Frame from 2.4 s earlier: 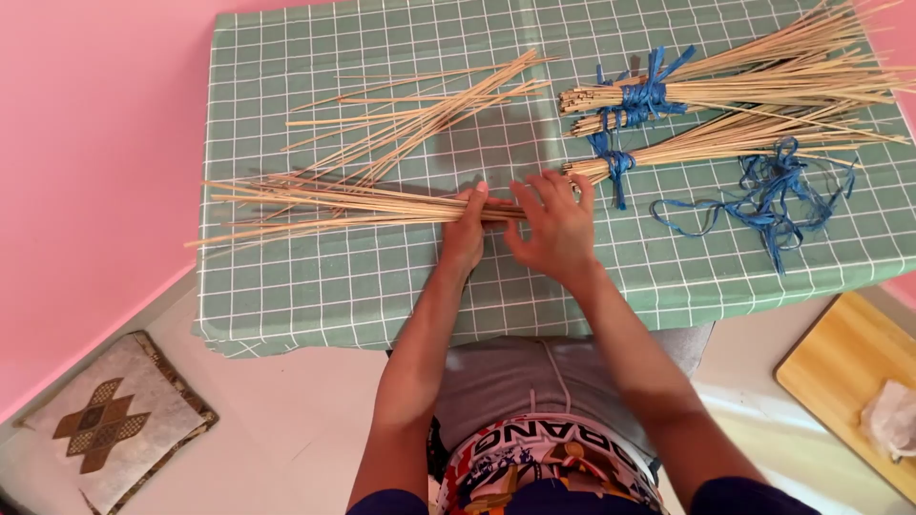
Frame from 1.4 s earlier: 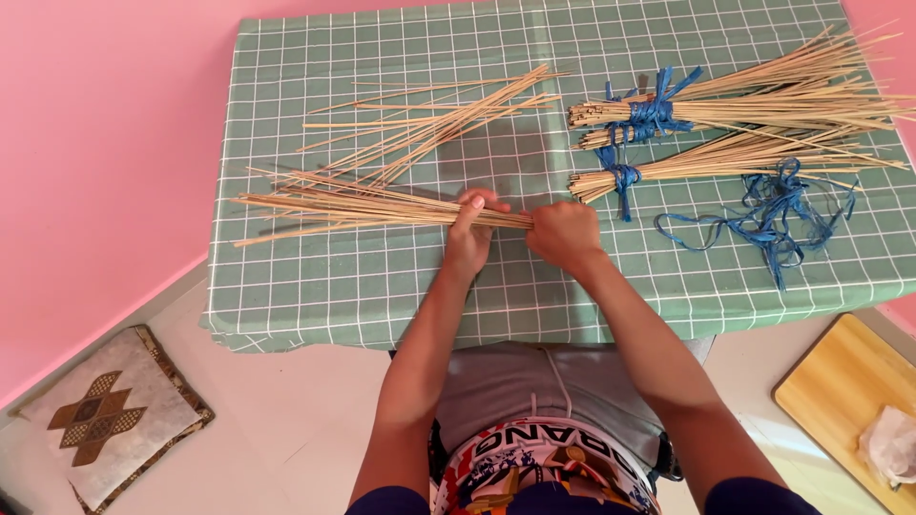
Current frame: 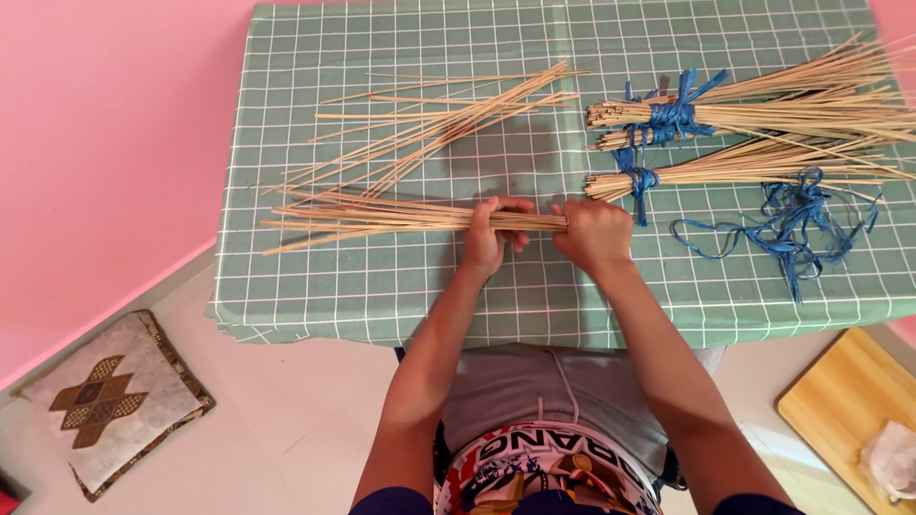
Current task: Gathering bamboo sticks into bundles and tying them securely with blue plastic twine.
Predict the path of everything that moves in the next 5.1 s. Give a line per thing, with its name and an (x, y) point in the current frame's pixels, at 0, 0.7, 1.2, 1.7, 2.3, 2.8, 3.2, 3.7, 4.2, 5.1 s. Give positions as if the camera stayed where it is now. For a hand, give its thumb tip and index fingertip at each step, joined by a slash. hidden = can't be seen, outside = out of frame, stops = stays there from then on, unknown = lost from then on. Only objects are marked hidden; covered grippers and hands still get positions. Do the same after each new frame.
thin bunch of loose bamboo sticks: (441, 123) (441, 123) (440, 121) (430, 134) (437, 143) (435, 142) (437, 138) (464, 144) (493, 164) (494, 163)
right hand: (553, 212)/(572, 222) (513, 118)/(512, 64) (512, 130)/(497, 66) (513, 133)/(501, 107) (513, 144)/(508, 131) (506, 146)/(506, 134) (505, 139)/(496, 132) (524, 148)/(522, 144) (553, 172)/(544, 152) (572, 137)/(572, 130)

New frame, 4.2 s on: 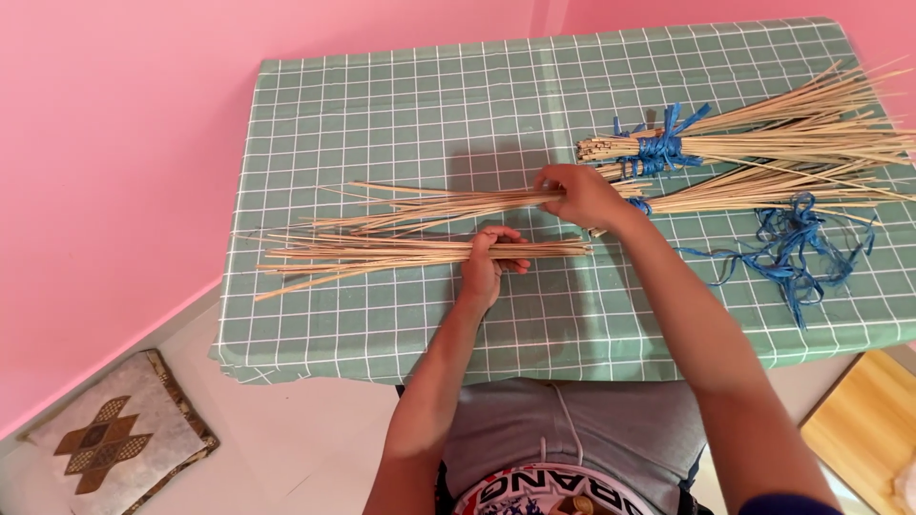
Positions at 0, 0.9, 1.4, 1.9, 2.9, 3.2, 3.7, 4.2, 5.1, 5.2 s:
small handful of bamboo sticks: hidden (478, 149) (436, 211) (429, 239) hidden hidden hidden hidden hidden hidden
right hand: (545, 207)/(535, 187) (561, 173)/(561, 166) (527, 232)/(521, 228) (519, 239)/(516, 240) (592, 215)/(548, 218) (545, 235)/(547, 248) (546, 228)/(565, 258) (554, 197)/(565, 221) (551, 197)/(551, 187) (551, 199)/(549, 193)

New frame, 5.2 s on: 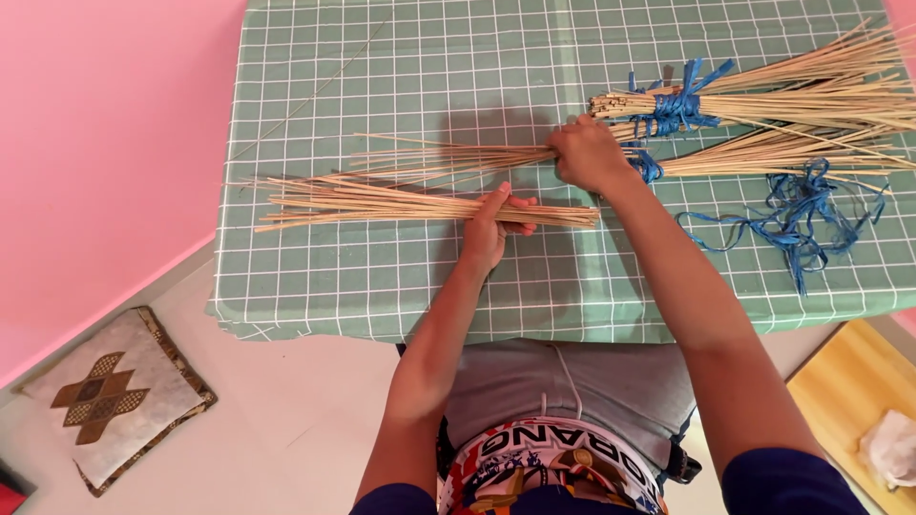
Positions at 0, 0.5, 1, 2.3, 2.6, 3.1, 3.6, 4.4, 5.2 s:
thick untied bundle of bamboo sticks: (426, 207) (428, 207) (426, 207) (434, 203) (438, 203) (439, 203) (423, 202) (391, 196) (399, 201)
thin bunch of loose bamboo sticks: (490, 157) (488, 154) (479, 132) hidden hidden hidden hidden hidden hidden
left hand: (505, 185)/(528, 204) (505, 185)/(529, 204) (505, 185)/(529, 204) (502, 183)/(519, 194) (507, 185)/(519, 195) (509, 185)/(522, 193) (517, 189)/(529, 201) (495, 182)/(503, 213) (483, 179)/(497, 211)
right hand: (560, 162)/(558, 155) (555, 163)/(551, 143) (553, 150)/(551, 142) (692, 156)/(648, 144) (666, 159)/(607, 160) (666, 160)/(608, 160) (584, 168)/(559, 193) (535, 193)/(555, 223) (587, 172)/(537, 204)

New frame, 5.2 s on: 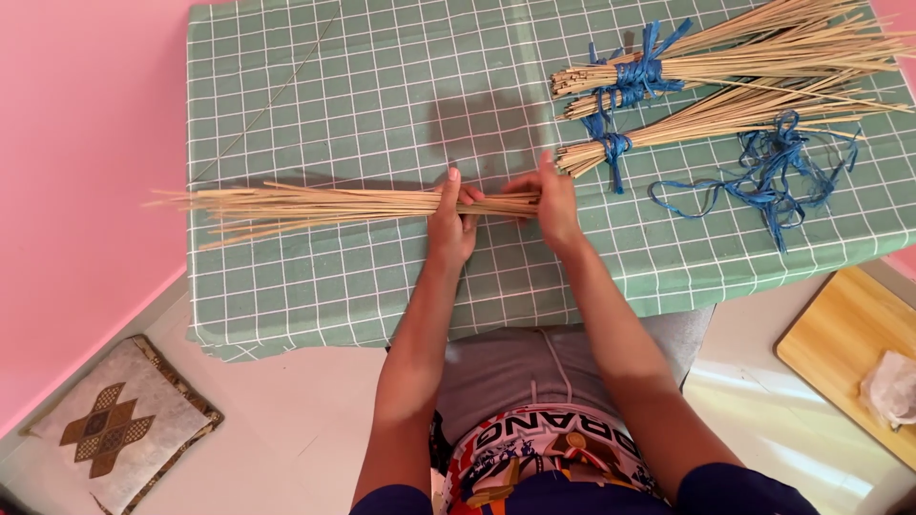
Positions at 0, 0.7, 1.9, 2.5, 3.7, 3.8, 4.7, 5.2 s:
thick untied bundle of bamboo sticks: (365, 205) (367, 208) (359, 204) (358, 209) (398, 206) stops
left hand: (449, 171)/(467, 202) (476, 177)/(496, 204) (431, 161)/(445, 216) (438, 187)/(446, 201) (403, 167)/(415, 211) (406, 165)/(415, 209) (504, 184)/(516, 174) (483, 179)/(494, 179)
right hand: (551, 153)/(506, 191) (530, 166)/(547, 205) (518, 219)/(514, 187) (536, 206)/(541, 206) (509, 175)/(532, 186) (506, 172)/(529, 187) (518, 210)/(524, 204) (535, 184)/(531, 171)

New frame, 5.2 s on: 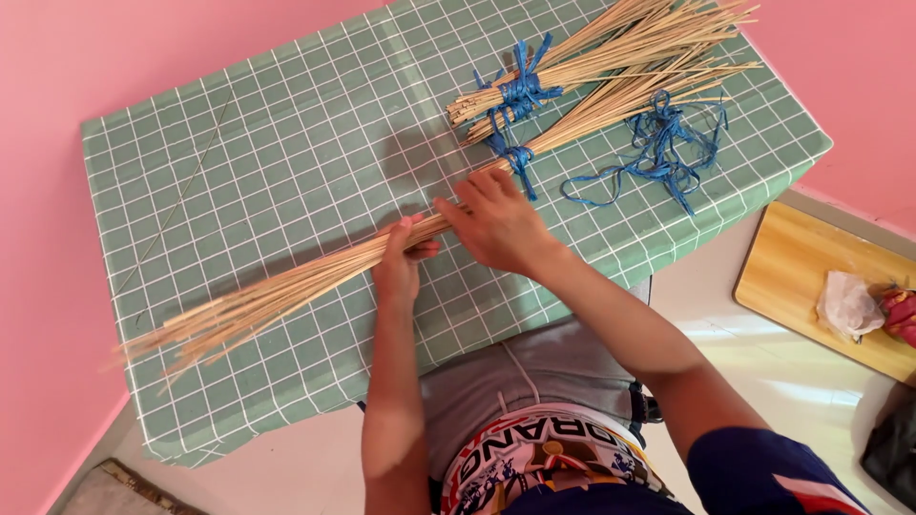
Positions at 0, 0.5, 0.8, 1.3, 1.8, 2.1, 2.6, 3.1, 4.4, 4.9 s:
thick untied bundle of bamboo sticks: (323, 275) (333, 284) (338, 278) (344, 277) (340, 269) (337, 270) (296, 282) (263, 297) (257, 295) (288, 285)
blue plastic twine: (660, 149) (662, 154) (606, 155) (565, 189) (551, 207) (550, 221) (524, 194) (520, 181) (531, 196) (530, 188)
left hand: (407, 219)/(419, 216) (395, 235)/(408, 229) (399, 250)/(408, 248) (409, 244)/(431, 248) (416, 240)/(435, 242) (421, 245)/(402, 200) (378, 252)/(387, 250) (325, 262)/(331, 258) (320, 267)/(324, 262) (350, 264)/(341, 252)
right hand: (450, 215)/(442, 204) (585, 206)/(589, 207) (507, 156)/(505, 152) (442, 207)/(432, 209) (443, 216)/(425, 223) (442, 228)/(428, 228) (516, 163)/(508, 154) (584, 141)/(587, 141) (745, 36)/(744, 58) (682, 122)/(701, 56)

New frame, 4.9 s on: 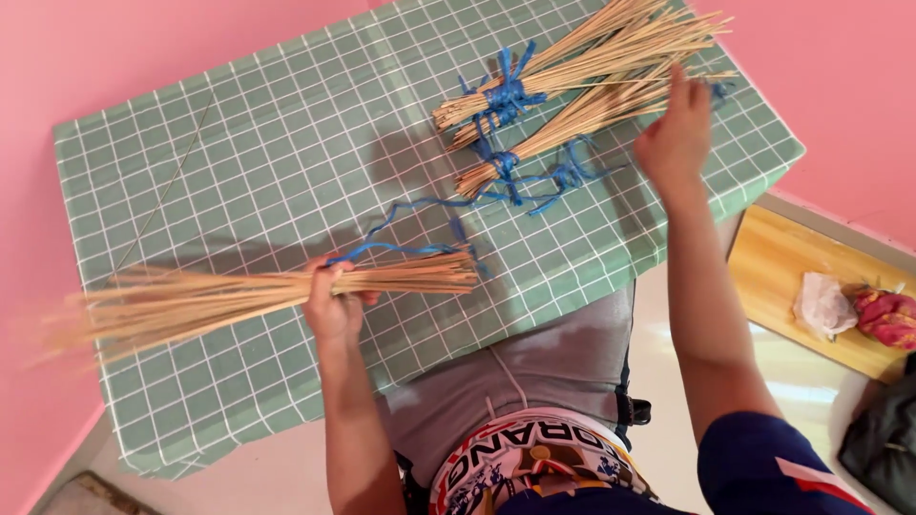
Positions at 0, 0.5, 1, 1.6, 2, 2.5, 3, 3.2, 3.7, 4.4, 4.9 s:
thick untied bundle of bamboo sticks: (272, 293) (292, 276) (275, 296) (257, 308) (217, 291) (266, 302) (235, 301) (225, 313) (231, 316) (259, 304) (245, 321)
blue plastic twine: (515, 193) (546, 184) (510, 201) (547, 183) (547, 183) (547, 183) (547, 183) (547, 183) (555, 174) (499, 209) (488, 236)
left hand: (336, 271)/(326, 259) (391, 258)/(399, 258) (375, 262)/(387, 231) (346, 251)/(375, 252) (360, 237)/(378, 250) (413, 237)/(421, 234) (389, 246)/(399, 247) (364, 246)/(377, 244) (356, 251)/(371, 247) (380, 252)/(393, 254) (352, 245)/(371, 242)
right hand: (662, 128)/(679, 64) (428, 239)/(396, 217) (477, 129)/(483, 138) (421, 249)/(414, 176) (430, 262)/(438, 256) (447, 248)/(454, 242) (436, 282)/(411, 248) (444, 235)/(436, 210) (467, 190)/(464, 186) (467, 128)/(444, 131) (459, 214)/(442, 205)

